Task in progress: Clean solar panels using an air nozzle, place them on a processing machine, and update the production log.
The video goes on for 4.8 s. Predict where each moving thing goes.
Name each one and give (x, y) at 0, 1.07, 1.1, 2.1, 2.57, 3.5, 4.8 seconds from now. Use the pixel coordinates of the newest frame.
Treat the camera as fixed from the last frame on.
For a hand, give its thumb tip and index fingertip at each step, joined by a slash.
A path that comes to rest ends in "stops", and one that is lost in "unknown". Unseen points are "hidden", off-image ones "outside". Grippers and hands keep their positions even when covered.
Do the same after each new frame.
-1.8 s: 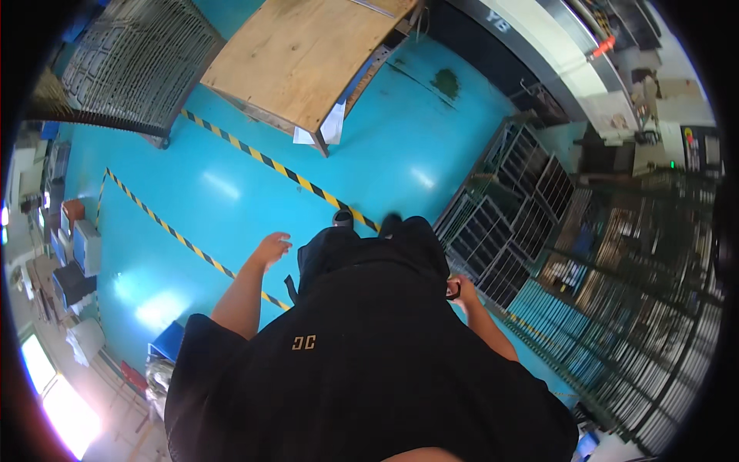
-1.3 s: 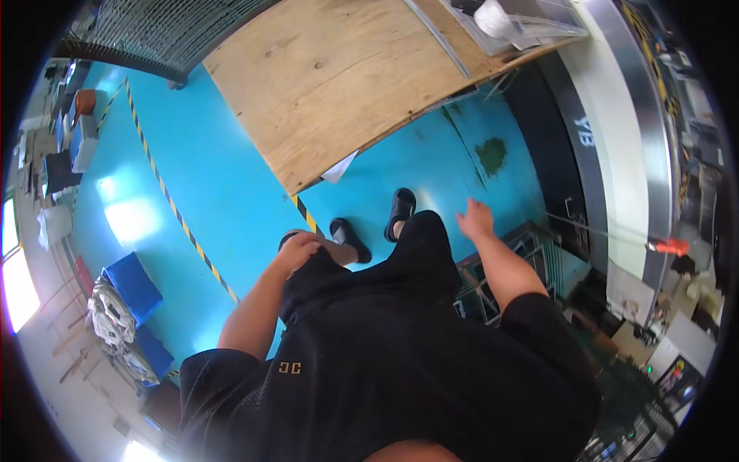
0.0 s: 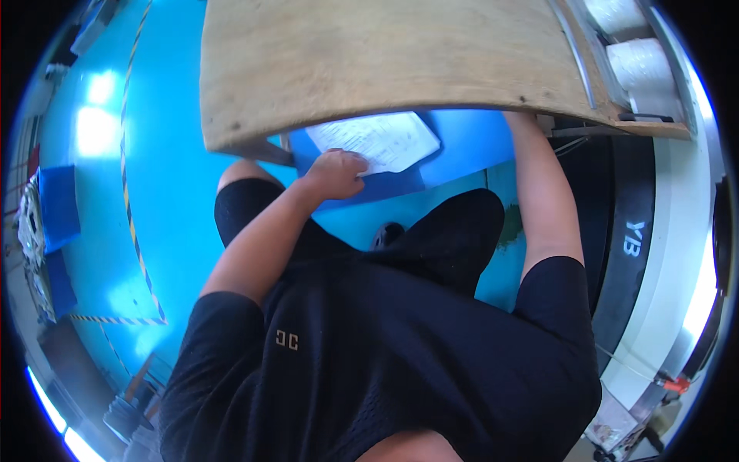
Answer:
blue clip folder with log sheets: (416, 148) (406, 154) (405, 153) (379, 138) (363, 129) hidden hidden
left hand: (359, 172)/(368, 161) (341, 203)/(343, 198) (342, 203)/(343, 198) (330, 165)/(324, 166) (203, 403)/(211, 396) (116, 426)/(119, 423) (85, 416)/(86, 415)
right hand: (493, 78)/(499, 65) (490, 102)/(500, 96) (490, 102)/(500, 96) (464, 169)/(465, 146) (430, 286)/(435, 274) (43, 289)/(43, 279) (53, 371)/(53, 367)

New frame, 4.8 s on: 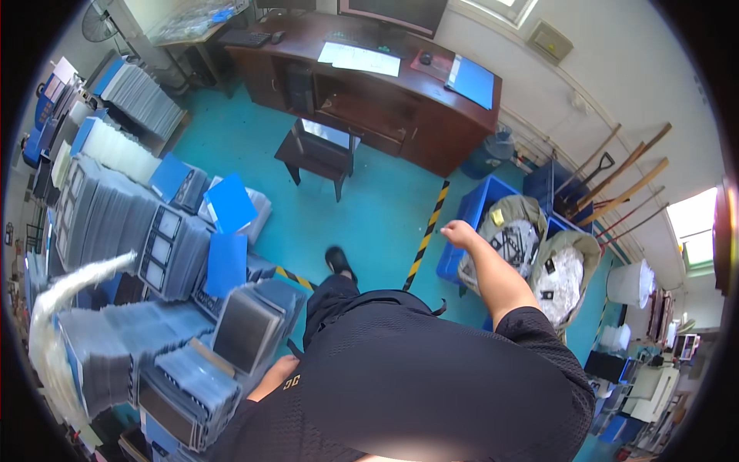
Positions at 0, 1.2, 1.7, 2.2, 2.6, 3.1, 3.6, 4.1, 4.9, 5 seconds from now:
dark wooden desk drawer: (364, 88) (352, 90) (349, 104) stops
small white patterned sheet: hidden (365, 90) (358, 114) (371, 113) stops
black pen: hidden (349, 93) (349, 93) (331, 112) (369, 87) (370, 51) (342, 50) (343, 49) (368, 56) (368, 57)
black pen cap: hidden hidden hidden hidden (365, 92) (331, 73) (321, 56) (321, 56) (341, 63) (345, 65)
left hand: (304, 350)/(306, 350) (314, 183)/(311, 190) (299, 220)/(296, 226) (308, 206)/(305, 212) (329, 113)/(324, 114) (334, 71)/(329, 75) (324, 56)/(318, 59) (324, 56)/(319, 60) (347, 62)/(342, 65) (351, 64)/(347, 67)
right hand: (441, 230)/(444, 231) (385, 118)/(388, 112) (369, 122)/(374, 121) (336, 111)/(337, 114) (366, 81)/(367, 88) (365, 43)/(366, 46) (336, 46)/(335, 44) (334, 48)/(335, 49) (364, 52)/(361, 55) (364, 53)/(361, 56)

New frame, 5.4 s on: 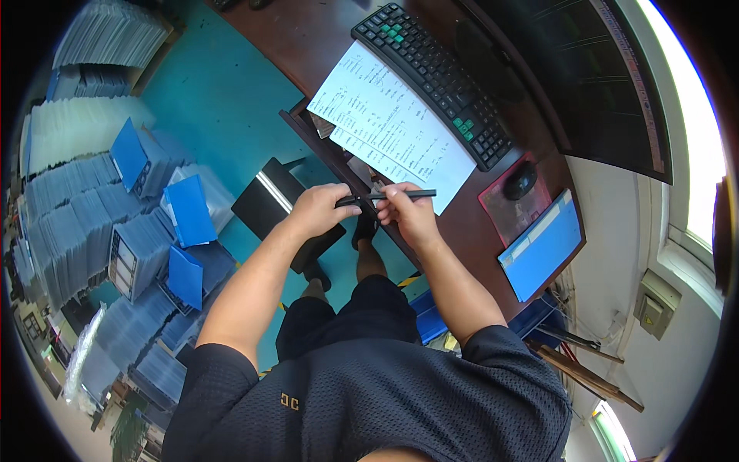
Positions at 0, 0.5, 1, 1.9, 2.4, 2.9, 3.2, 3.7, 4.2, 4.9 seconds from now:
dark wooden desk drawer: (356, 179) (361, 181) (354, 186) (383, 215) hidden hidden hidden hidden hidden hidden
black pen: (398, 195) (390, 210) (366, 176) hidden hidden hidden hidden hidden hidden hidden
black pen cap: (348, 201) (381, 189) (362, 167) hidden hidden hidden hidden hidden hidden hidden
left hand: (356, 211)/(343, 202) (360, 222)/(351, 181) (289, 318)/(278, 303) (303, 394)/(300, 384) (292, 416)/(289, 409) (330, 431)/(332, 429) (313, 428)/(313, 425) (273, 451)/(275, 449) (248, 443)/(250, 442) (177, 418)/(176, 415)
right hand: (392, 189)/(385, 188) (383, 209)/(384, 195) (381, 215)/(370, 195) (366, 309)/(372, 301) (269, 348)/(275, 342) (230, 387)/(231, 383) (228, 400)/(228, 398) (223, 413)/(222, 413) (201, 414)/(200, 411) (178, 407)/(178, 403)

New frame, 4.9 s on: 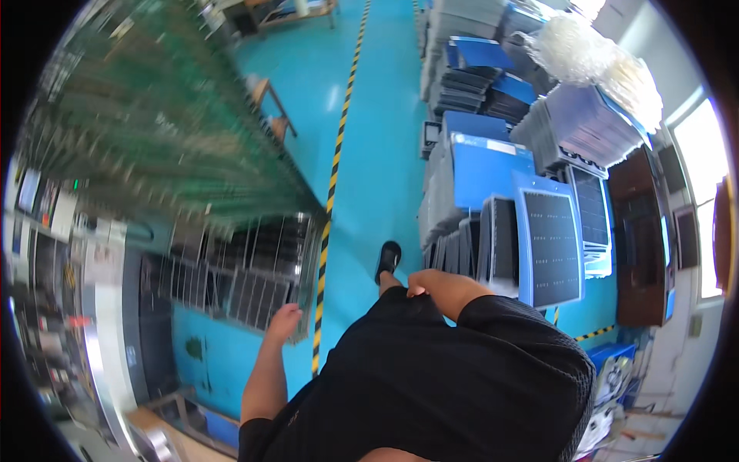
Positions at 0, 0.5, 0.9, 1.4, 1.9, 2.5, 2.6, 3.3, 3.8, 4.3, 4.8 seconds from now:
left hand: (300, 311)/(298, 306) (341, 188)/(338, 191) (322, 142)/(319, 146) (334, 54)/(335, 58) (337, 39)/(337, 42) (359, 4)/(359, 7) (360, 3)/(360, 6) outside outside outside outside
right hand: (406, 295)/(416, 291) (399, 177)/(403, 184) (423, 142)/(424, 151) (420, 95)/(422, 102) (406, 38)/(408, 42) (419, 10)/(420, 13) (420, 9)/(421, 11) outside outside outside outside

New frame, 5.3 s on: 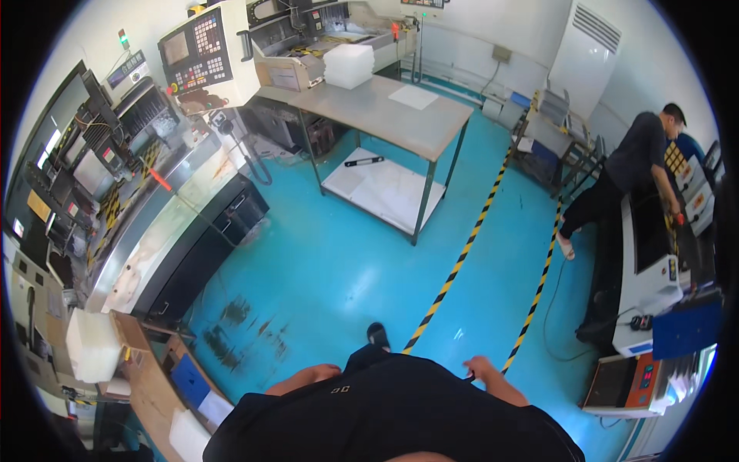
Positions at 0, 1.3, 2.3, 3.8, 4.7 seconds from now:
left hand: (341, 370)/(341, 372) (372, 357)/(372, 359) (350, 435)/(351, 434) outside unknown
right hand: (461, 367)/(463, 367) (423, 248)/(425, 248) (321, 324)/(326, 322) (181, 425)/(178, 407) outside

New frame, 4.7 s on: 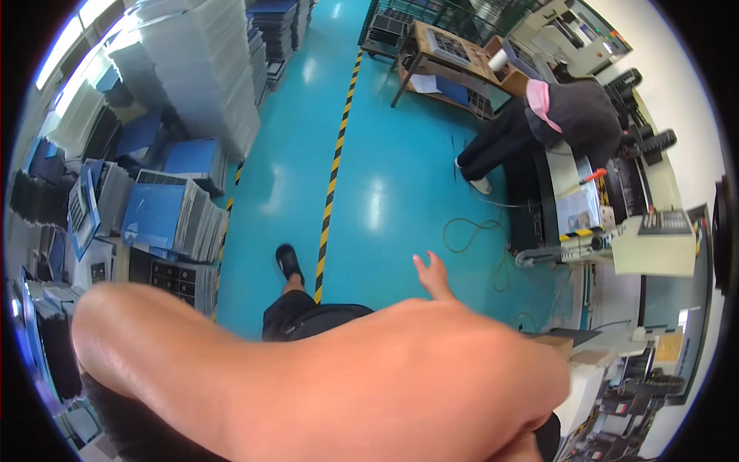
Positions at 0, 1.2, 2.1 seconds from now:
left hand: (506, 454)/(482, 448) (296, 54)/(293, 57) outside
right hand: (416, 257)/(430, 251) (394, 71)/(396, 75) (403, 49)/(402, 51)

